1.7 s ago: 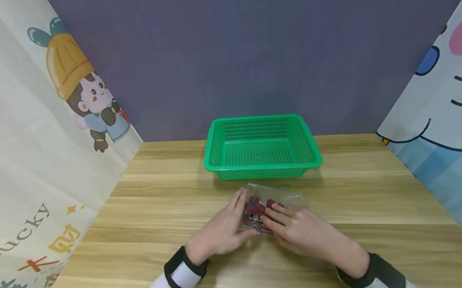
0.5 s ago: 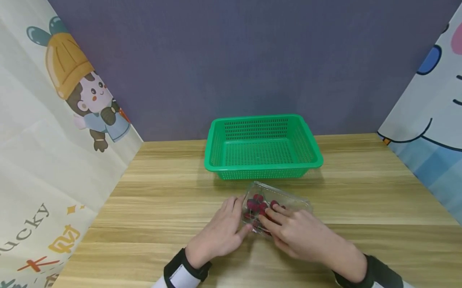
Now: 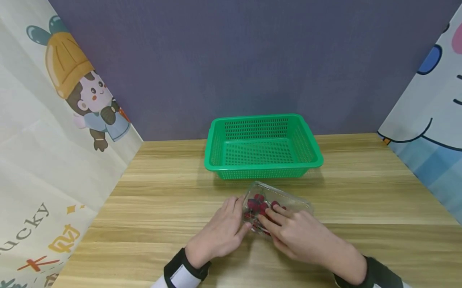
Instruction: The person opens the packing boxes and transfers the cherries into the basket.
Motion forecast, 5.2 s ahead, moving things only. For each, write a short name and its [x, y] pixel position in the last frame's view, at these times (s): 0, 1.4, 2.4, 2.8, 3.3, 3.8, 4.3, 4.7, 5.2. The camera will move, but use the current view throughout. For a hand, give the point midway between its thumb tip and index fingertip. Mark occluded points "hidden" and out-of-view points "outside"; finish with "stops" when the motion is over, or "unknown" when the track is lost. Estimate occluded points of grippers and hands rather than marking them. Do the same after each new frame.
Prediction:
clear plastic clamshell box: [276, 212] [278, 213] [277, 216] [275, 219] [274, 223] [277, 224] [279, 224] [281, 224] [283, 222]
left hand: [250, 212] [250, 210] [248, 210] [247, 211] [247, 209] [247, 205] [243, 202] stops
right hand: [268, 229] [269, 231] [270, 229] [274, 223] [284, 204] [299, 192] [317, 188] [330, 189] [343, 195]

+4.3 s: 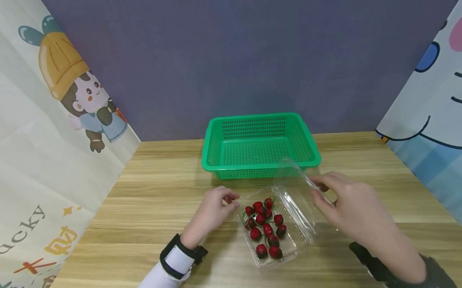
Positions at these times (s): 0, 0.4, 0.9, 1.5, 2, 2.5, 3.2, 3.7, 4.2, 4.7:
clear plastic clamshell box: [276, 224] [279, 224] [280, 222] [277, 215] stops
dark red cherry bunch: [254, 209] [254, 209] [254, 209] [254, 209] [254, 209] [254, 209] [252, 195] stops
pair of red cherries: [268, 206] [268, 206] [268, 206] [268, 206] [268, 206] [268, 206] [268, 206] [268, 206] [268, 206] [262, 194]
left hand: [241, 202] [241, 201] [242, 200] [245, 196] [245, 195] [245, 191] [260, 200] stops
right hand: [314, 188] [327, 188] [341, 195] [337, 204] [333, 216] [326, 216] [308, 208] [293, 201] [277, 196] [272, 194]

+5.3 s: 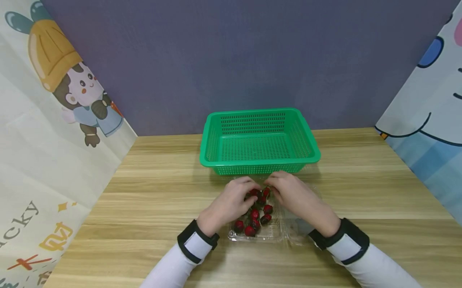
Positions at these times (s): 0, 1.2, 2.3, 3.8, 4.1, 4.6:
dark red cherry bunch: [253, 193] [250, 179] [239, 160] [228, 157] hidden hidden
pair of red cherries: [266, 193] [264, 192] [264, 192] [268, 184] [272, 180] [278, 170]
left hand: [262, 194] [256, 181] [243, 160] [231, 155] stops
right hand: [270, 188] [269, 189] [270, 190] [276, 180] [280, 175] [290, 166]

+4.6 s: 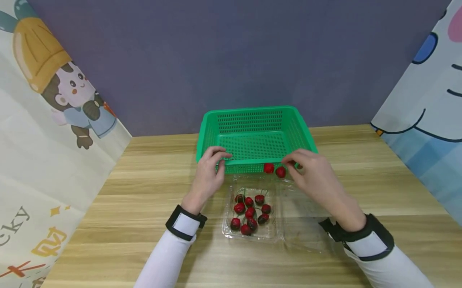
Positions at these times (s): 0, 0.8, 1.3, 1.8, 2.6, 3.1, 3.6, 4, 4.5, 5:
pair of red cherries: [275, 170] [283, 156] [288, 148] [290, 148] [293, 153] [293, 154] hidden hidden hidden hidden
pair of red cherries: [245, 210] [245, 210] [245, 210] [245, 210] [245, 210] [245, 210] [247, 209] [251, 207] [253, 205] [255, 202]
left hand: [228, 159] [232, 157] [242, 163] [251, 178] [249, 201] [248, 201] [250, 200] [249, 199] [251, 197] [251, 195]
right hand: [287, 165] [298, 151] [305, 146] [308, 147] [306, 150] [305, 153] [305, 153] [303, 153] [300, 154] [287, 166]

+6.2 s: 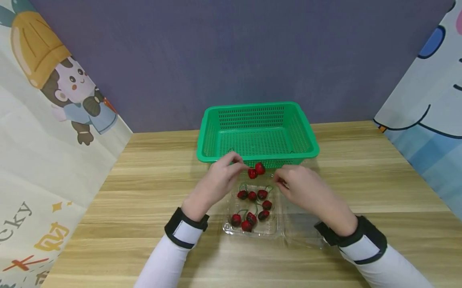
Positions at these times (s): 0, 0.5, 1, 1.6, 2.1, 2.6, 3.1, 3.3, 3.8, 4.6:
pair of red cherries: [256, 171] [250, 157] [243, 152] [230, 148] [227, 152] [232, 154] stops
pair of red cherries: [265, 199] [265, 199] [265, 199] [265, 199] [265, 200] [265, 188] [266, 185] [266, 183] [267, 176] [272, 171]
left hand: [247, 170] [241, 159] [232, 154] [221, 151] [220, 152] [220, 151] [222, 151] [223, 152] [226, 153] [229, 154]
right hand: [279, 185] [273, 190] [272, 189] [274, 190] [275, 189] [273, 183] [272, 180] [270, 177] [271, 173] [277, 165]

